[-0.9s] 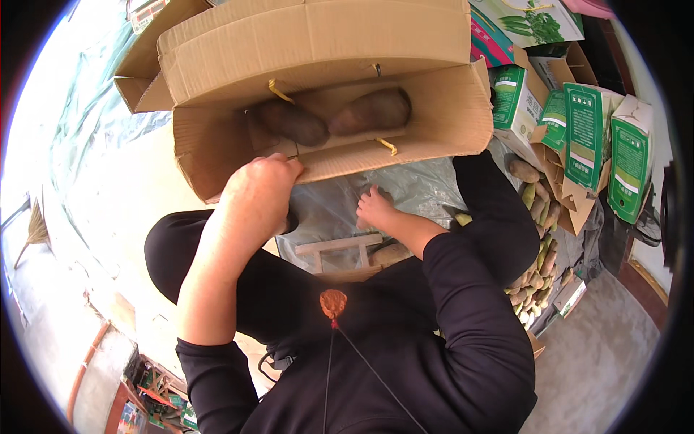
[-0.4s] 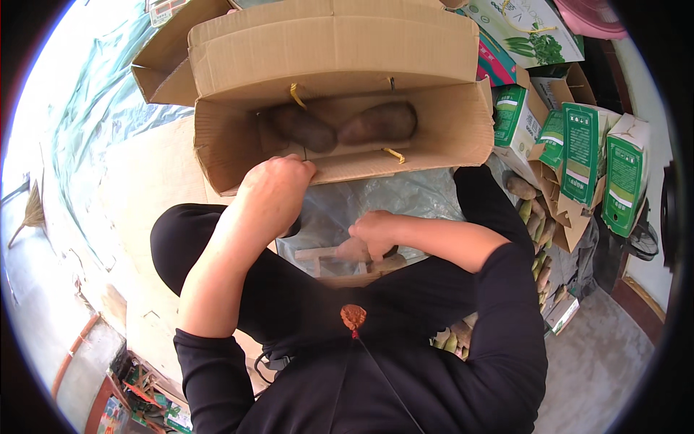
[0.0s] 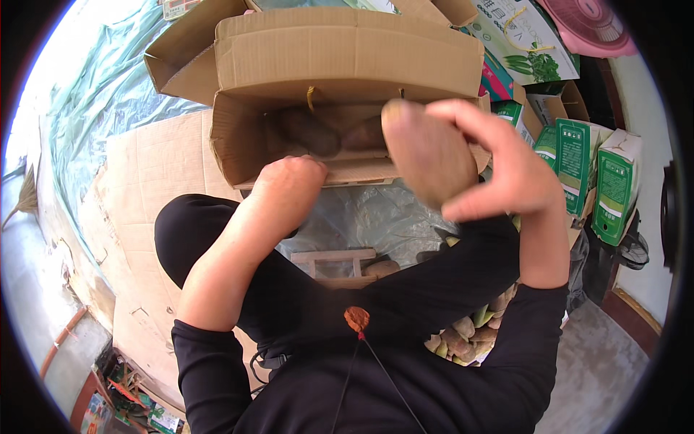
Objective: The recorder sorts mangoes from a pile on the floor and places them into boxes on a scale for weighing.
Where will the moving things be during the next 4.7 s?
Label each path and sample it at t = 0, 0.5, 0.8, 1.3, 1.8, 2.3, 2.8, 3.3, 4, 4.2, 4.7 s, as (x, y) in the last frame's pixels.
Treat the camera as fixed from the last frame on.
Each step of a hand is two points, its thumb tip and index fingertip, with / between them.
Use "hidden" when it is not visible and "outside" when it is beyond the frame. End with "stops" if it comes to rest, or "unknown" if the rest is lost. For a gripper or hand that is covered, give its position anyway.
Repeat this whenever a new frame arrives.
open brown cardboard box: (347, 114) (354, 113) (349, 113) (350, 118) (351, 119) (352, 116) (352, 115) (356, 112) (361, 116) (377, 119) (377, 112)
brown oblong produce: (428, 154) (330, 122) (314, 121) (329, 123) (339, 116) (339, 116) (339, 116) (337, 120) (352, 133) stops
large brown oblong produce: (365, 133) (365, 133) (365, 133) (365, 133) (374, 135) (389, 124) (420, 119) (415, 126) (408, 138) stops
left hand: (298, 184)/(312, 179) (306, 189)/(317, 182) (309, 191)/(317, 186) (309, 193)/(316, 189) (311, 191)/(317, 187) (310, 189)/(317, 186) (310, 190)/(317, 187) (315, 189)/(320, 185) (305, 173)/(323, 166) (313, 172)/(327, 165) (314, 173)/(314, 157)
right hand: (450, 210)/(424, 123) (343, 150)/(344, 120) (328, 154)/(330, 122) (321, 142)/(339, 118) (393, 150)/(374, 125) (403, 152)/(399, 138) (401, 139)/(399, 117) (355, 138)/(350, 120) (388, 132)/(379, 115) (495, 127)/(484, 106) (470, 257)/(472, 252)

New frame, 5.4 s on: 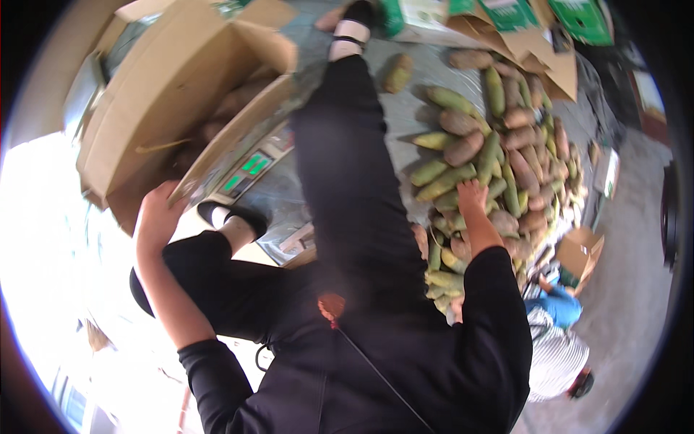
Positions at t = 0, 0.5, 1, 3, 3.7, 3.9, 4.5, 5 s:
open brown cardboard box: (190, 114) (183, 126) (177, 126) (170, 118) (180, 112) (186, 110) (181, 121) (174, 129)
green oblong produce: (455, 197) (461, 187) (380, 35) (193, 173) stops
green oblong produce: hidden hidden hidden (432, 186) (448, 202) (452, 203) (444, 114) (100, 134)
left hand: (183, 201)/(182, 188) (186, 203)/(195, 189) (191, 198)/(202, 185) (191, 196)/(190, 189) (186, 205)/(186, 193) (187, 201)/(188, 191) (192, 202)/(194, 191) (193, 201)/(197, 195)
right hand: (465, 195)/(461, 188) (469, 201)/(472, 178) (411, 60)/(413, 19) (453, 172)/(458, 172) (450, 170)/(459, 176) (453, 170)/(465, 175) (442, 118)/(459, 98) (131, 154)/(89, 118)

